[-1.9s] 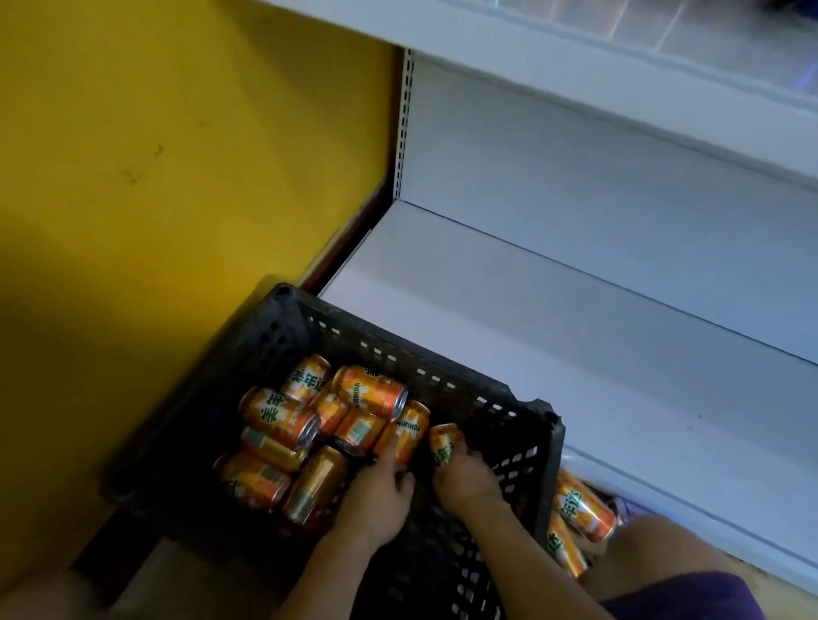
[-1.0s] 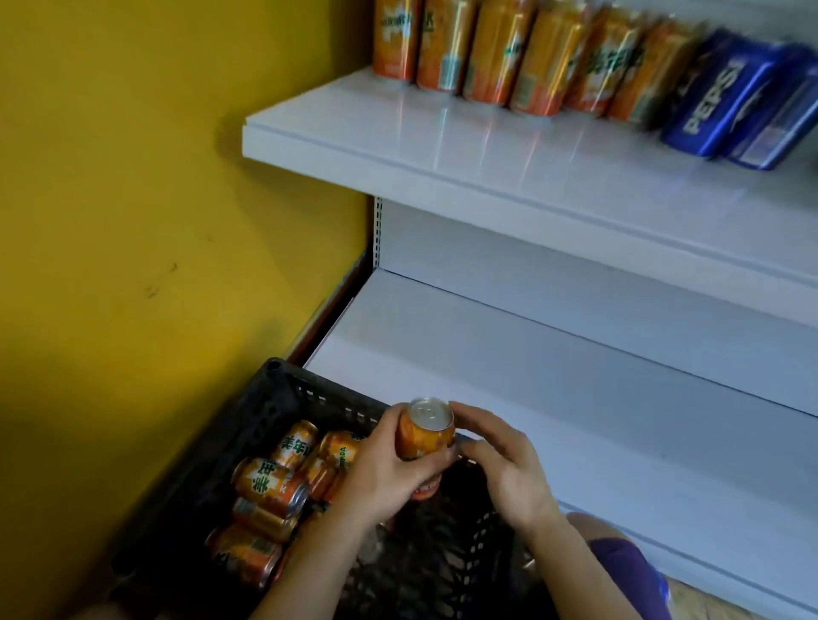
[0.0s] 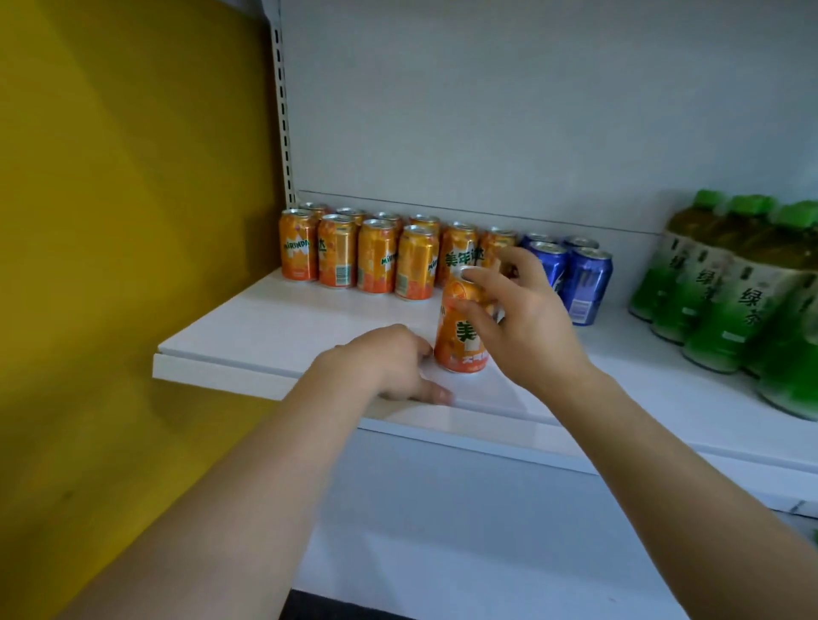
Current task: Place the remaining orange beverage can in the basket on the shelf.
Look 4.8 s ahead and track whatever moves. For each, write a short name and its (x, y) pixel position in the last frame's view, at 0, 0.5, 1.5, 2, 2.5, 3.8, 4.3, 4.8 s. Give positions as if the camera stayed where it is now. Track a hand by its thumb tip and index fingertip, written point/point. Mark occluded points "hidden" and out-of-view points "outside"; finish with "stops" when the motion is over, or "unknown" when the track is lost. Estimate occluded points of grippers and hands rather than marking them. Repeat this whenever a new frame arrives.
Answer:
orange Mirinda can: (464, 325) (458, 285) (453, 271) stops
orange Mirinda can: outside outside outside outside outside (451, 371) (502, 317) (498, 287)
left hand: (457, 396)/(425, 367) (433, 389)/(419, 339) (428, 385)/(410, 337) outside outside (457, 380)/(446, 324) (481, 401)/(456, 347) (473, 403)/(455, 332)
right hand: (463, 303)/(465, 272) (470, 265)/(458, 245) (465, 276)/(458, 238) (325, 594)/(300, 574) outside (445, 355)/(456, 300) (502, 310)/(507, 275) (502, 271)/(504, 242)

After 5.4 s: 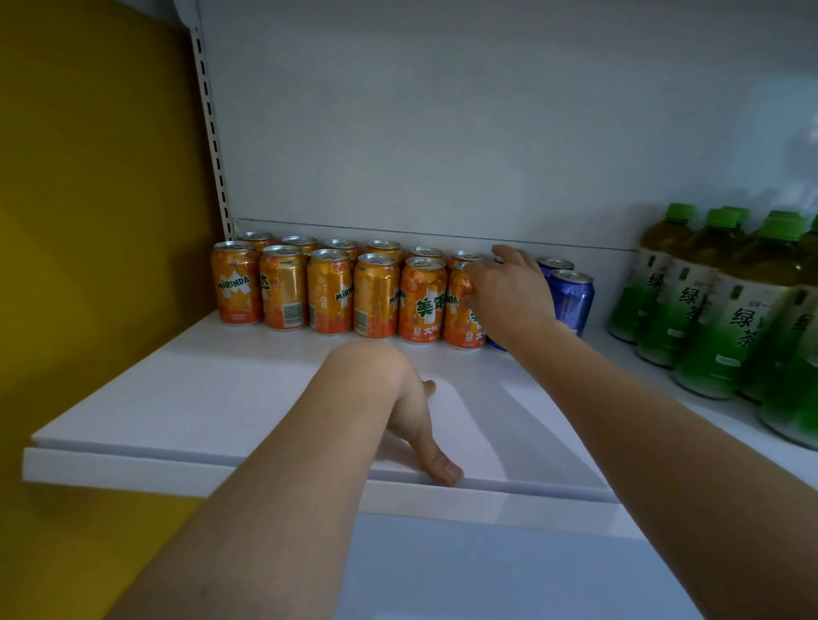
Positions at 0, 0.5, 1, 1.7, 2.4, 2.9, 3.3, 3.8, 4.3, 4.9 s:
orange Mirinda can: hidden hidden hidden outside outside (184, 470) (216, 362) (190, 315) (203, 301) (201, 303)
left hand: (451, 472)/(427, 375) (456, 474)/(430, 383) outside outside outside (57, 449)/(178, 434) (190, 429)/(163, 388) (195, 436)/(171, 372) (194, 438)/(173, 373) (174, 424)/(154, 391)
right hand: (467, 291)/(471, 265) (468, 298)/(465, 269) (378, 577)/(337, 547) outside outside (127, 491)/(142, 393) (192, 356)/(206, 298) (177, 309)/(182, 265) (189, 295)/(204, 259) (189, 350)/(192, 354)

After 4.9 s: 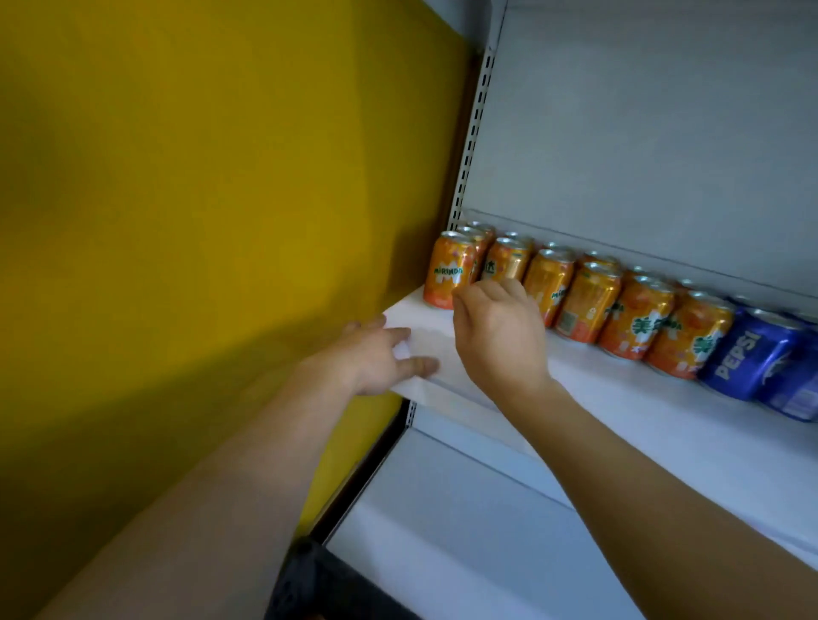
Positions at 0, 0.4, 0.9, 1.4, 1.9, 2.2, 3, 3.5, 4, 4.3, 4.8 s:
orange Mirinda can: outside outside outside outside (424, 571) (517, 385) (490, 291) (487, 283) stops
left hand: (436, 357)/(408, 328) outside outside outside (409, 509)/(435, 536) (462, 348)/(460, 336) (475, 386)/(438, 335) (474, 386)/(439, 335) (440, 398)/(428, 365) outside outside
right hand: (465, 304)/(465, 308) (371, 598)/(354, 569) outside outside (431, 568)/(437, 495) (515, 384)/(544, 321) (488, 290)/(506, 254) (484, 282)/(503, 252) (492, 354)/(485, 346) outside/(357, 603) outside

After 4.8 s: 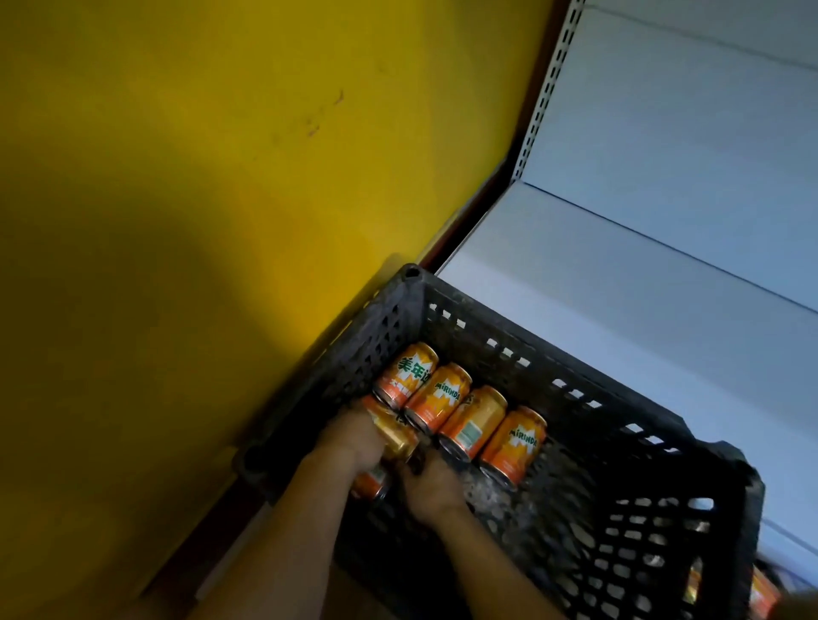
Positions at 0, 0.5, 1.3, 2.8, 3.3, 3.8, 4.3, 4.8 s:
orange Mirinda can: (387, 430) (406, 437) hidden outside outside stops
orange Mirinda can: (368, 482) (368, 482) (368, 482) (368, 482) (368, 482) (366, 484) (377, 491) (514, 373)
left hand: (375, 432)/(373, 420) (388, 457)/(391, 412) unknown

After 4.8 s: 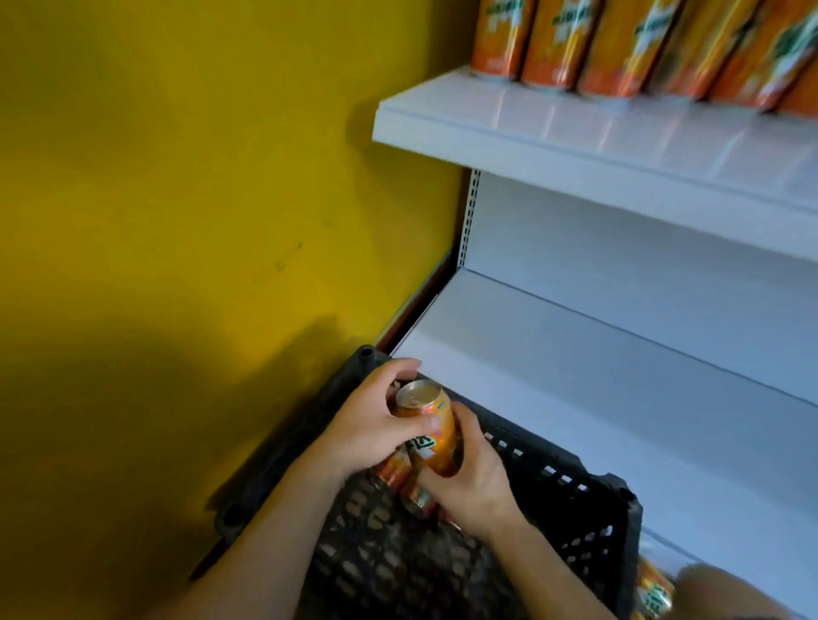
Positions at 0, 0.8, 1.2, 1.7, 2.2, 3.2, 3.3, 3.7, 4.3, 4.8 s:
orange Mirinda can: (427, 427) (787, 25) (715, 40) (699, 47) stops
orange Mirinda can: (465, 497) (465, 497) (465, 497) (465, 497) (465, 497) (473, 499) (473, 488) (532, 390) outside (788, 75)
left hand: (442, 424)/(425, 364) (632, 137)/(609, 128) (656, 158)/(608, 124) (657, 161)/(601, 133) (549, 291)/(547, 269) (474, 535)/(470, 497) (483, 530)/(477, 477) (575, 417)/(521, 363) outside (756, 165)/(725, 58)
right hand: (412, 466)/(435, 404) (736, 32)/outside (695, 40)/outside (688, 47)/outside (611, 274)/(591, 250) (453, 502)/(487, 472) (456, 503)/(481, 460) (514, 398)/(539, 347) outside (799, 47)/outside

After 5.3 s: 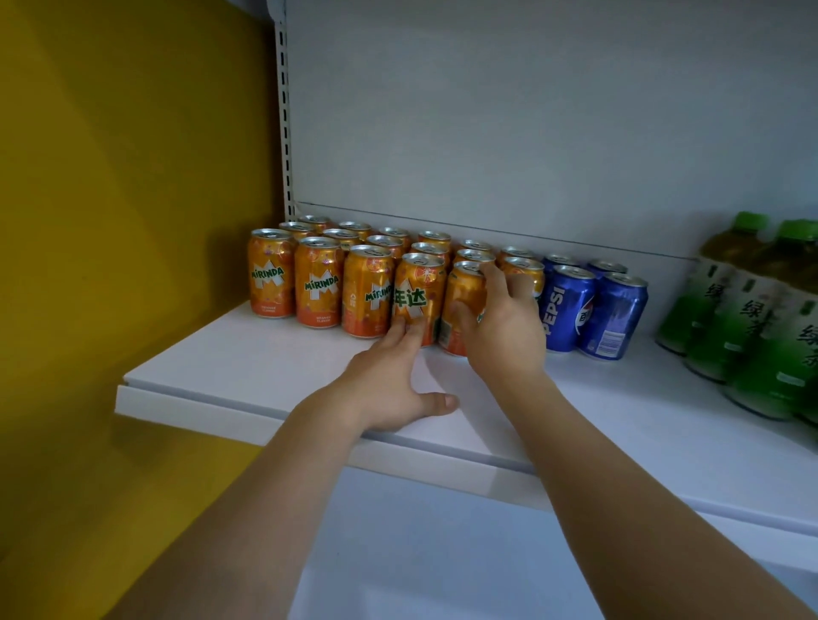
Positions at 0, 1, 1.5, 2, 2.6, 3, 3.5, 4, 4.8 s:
orange Mirinda can: outside outside outside outside (403, 479) (532, 368) (534, 329) (528, 316) (513, 353)
left hand: (458, 396)/(424, 306) outside outside outside (407, 535)/(373, 501) (517, 386)/(502, 350) (510, 355)/(502, 298) (493, 359)/(495, 306) (299, 523)/(312, 546)
right hand: (457, 303)/(486, 268) outside outside outside (373, 501)/(420, 383) (508, 346)/(552, 291) (511, 327)/(562, 287) (508, 330)/(566, 282) (380, 483)/(362, 471)

